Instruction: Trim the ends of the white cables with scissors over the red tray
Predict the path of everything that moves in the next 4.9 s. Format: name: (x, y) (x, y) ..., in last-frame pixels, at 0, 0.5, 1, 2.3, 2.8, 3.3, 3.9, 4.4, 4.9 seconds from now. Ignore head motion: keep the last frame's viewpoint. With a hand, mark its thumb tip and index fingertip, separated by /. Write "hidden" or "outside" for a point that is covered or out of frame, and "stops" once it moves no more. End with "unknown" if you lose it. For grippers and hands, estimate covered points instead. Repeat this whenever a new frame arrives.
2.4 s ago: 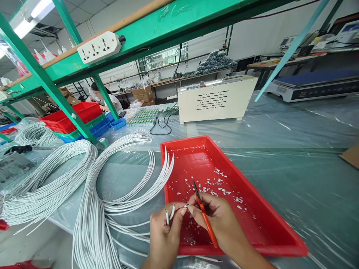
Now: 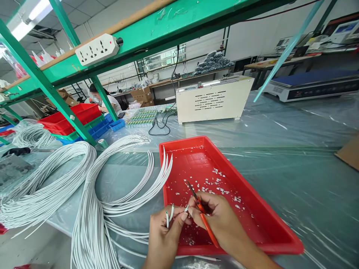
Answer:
orange-handled scissors: (203, 214) (203, 207) (208, 227) hidden hidden hidden (211, 232) (211, 225) (206, 229)
small bunch of white cables: (171, 214) (167, 213) (165, 212) hidden hidden (172, 229) (172, 226) (169, 219) (172, 217)
left hand: (186, 212)/(193, 218) (182, 207)/(190, 215) (178, 206)/(182, 211) unknown
right hand: (188, 212)/(194, 214) (197, 203)/(200, 209) (190, 215)/(191, 217) unknown

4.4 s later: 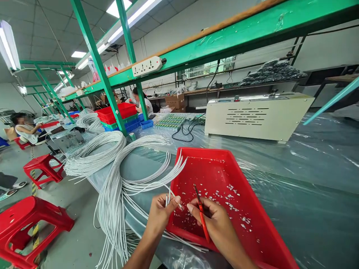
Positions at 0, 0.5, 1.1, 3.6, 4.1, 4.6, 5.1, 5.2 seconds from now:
orange-handled scissors: (201, 213) (197, 216) (192, 217) hidden (191, 224) (187, 221) (193, 222) (193, 221)
small bunch of white cables: (169, 197) (172, 197) (171, 196) (159, 191) (164, 197) (167, 200) (165, 198) (164, 197)
left hand: (180, 196)/(182, 210) (184, 196)/(185, 208) (180, 194)/(183, 208) (168, 190)/(171, 203) (176, 198)/(175, 211) (181, 202)/(177, 215) (175, 195)/(181, 216) (173, 194)/(181, 213)
right hand: (187, 205)/(190, 208) (185, 206)/(190, 219) (190, 215)/(192, 219) unknown

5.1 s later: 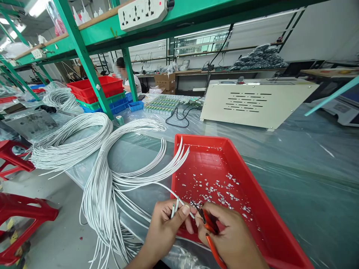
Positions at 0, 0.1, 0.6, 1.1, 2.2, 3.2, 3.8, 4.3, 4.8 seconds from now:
orange-handled scissors: (207, 227) (207, 226) (216, 219) (205, 229) (212, 221) (213, 232) (205, 260) (228, 244) (210, 216)
small bunch of white cables: (176, 205) (174, 205) (174, 203) (177, 205) (177, 202) (170, 199) (135, 216) (166, 192) (181, 200)
left hand: (191, 203)/(199, 229) (189, 203)/(200, 226) (189, 202)/(187, 223) (191, 207)/(188, 226) (191, 201)/(186, 223) (180, 199)/(192, 208) (154, 212)/(157, 218) (174, 198)/(171, 205) (186, 209)/(186, 220)
right hand: (205, 228)/(205, 231) (204, 225)/(207, 230) (204, 210)/(219, 225) (208, 227)/(218, 233) (192, 219)/(202, 233) (191, 218)/(207, 233) outside (211, 244)/(234, 250) (194, 206)/(190, 207)

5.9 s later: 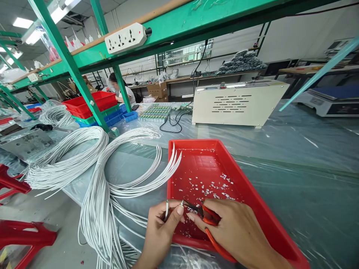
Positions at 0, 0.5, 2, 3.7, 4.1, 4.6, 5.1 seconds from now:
orange-handled scissors: (206, 218) (205, 221) (211, 224) hidden hidden hidden hidden
small bunch of white cables: (168, 209) (170, 211) (169, 215) (156, 199) (156, 198) (155, 198) (165, 210)
left hand: (184, 206)/(189, 217) (187, 210)/(190, 225) (185, 213)/(191, 214) (165, 199)/(167, 209) (165, 200)/(169, 210) (165, 201)/(166, 210) (171, 206)/(172, 219)
right hand: (192, 211)/(217, 225) (191, 214)/(217, 227) (189, 219)/(210, 229) unknown

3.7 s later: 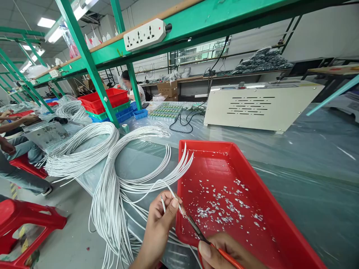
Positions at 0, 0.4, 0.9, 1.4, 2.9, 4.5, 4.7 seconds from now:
orange-handled scissors: hidden hidden hidden hidden (206, 228) hidden (224, 241)
small bunch of white cables: (168, 196) (168, 196) (168, 196) (177, 208) (177, 204) (177, 205) (187, 209)
left hand: (178, 197)/(180, 207) (178, 198)/(181, 208) (178, 199)/(178, 208) (185, 205)/(184, 218) (190, 210)/(193, 217) (181, 209)/(179, 216) (191, 213)/(191, 217)

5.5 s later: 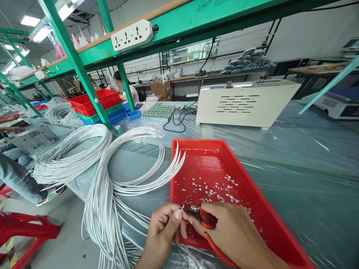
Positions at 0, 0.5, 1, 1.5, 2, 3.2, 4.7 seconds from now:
orange-handled scissors: (205, 223) (203, 224) (204, 226) (207, 231) (208, 227) hidden (197, 241)
small bunch of white cables: (180, 211) (180, 213) (180, 216) (181, 216) (182, 224) (163, 203) (171, 207)
left hand: (182, 208)/(188, 222) (183, 211)/(193, 226) (185, 215)/(188, 229) (184, 215)/(188, 221) (188, 226)/(193, 225) (167, 203)/(171, 214) (174, 206)/(178, 216)
right hand: (192, 214)/(214, 228) (191, 216)/(211, 231) (191, 218)/(213, 236) (189, 229)/(212, 237) (190, 215)/(194, 226) unknown

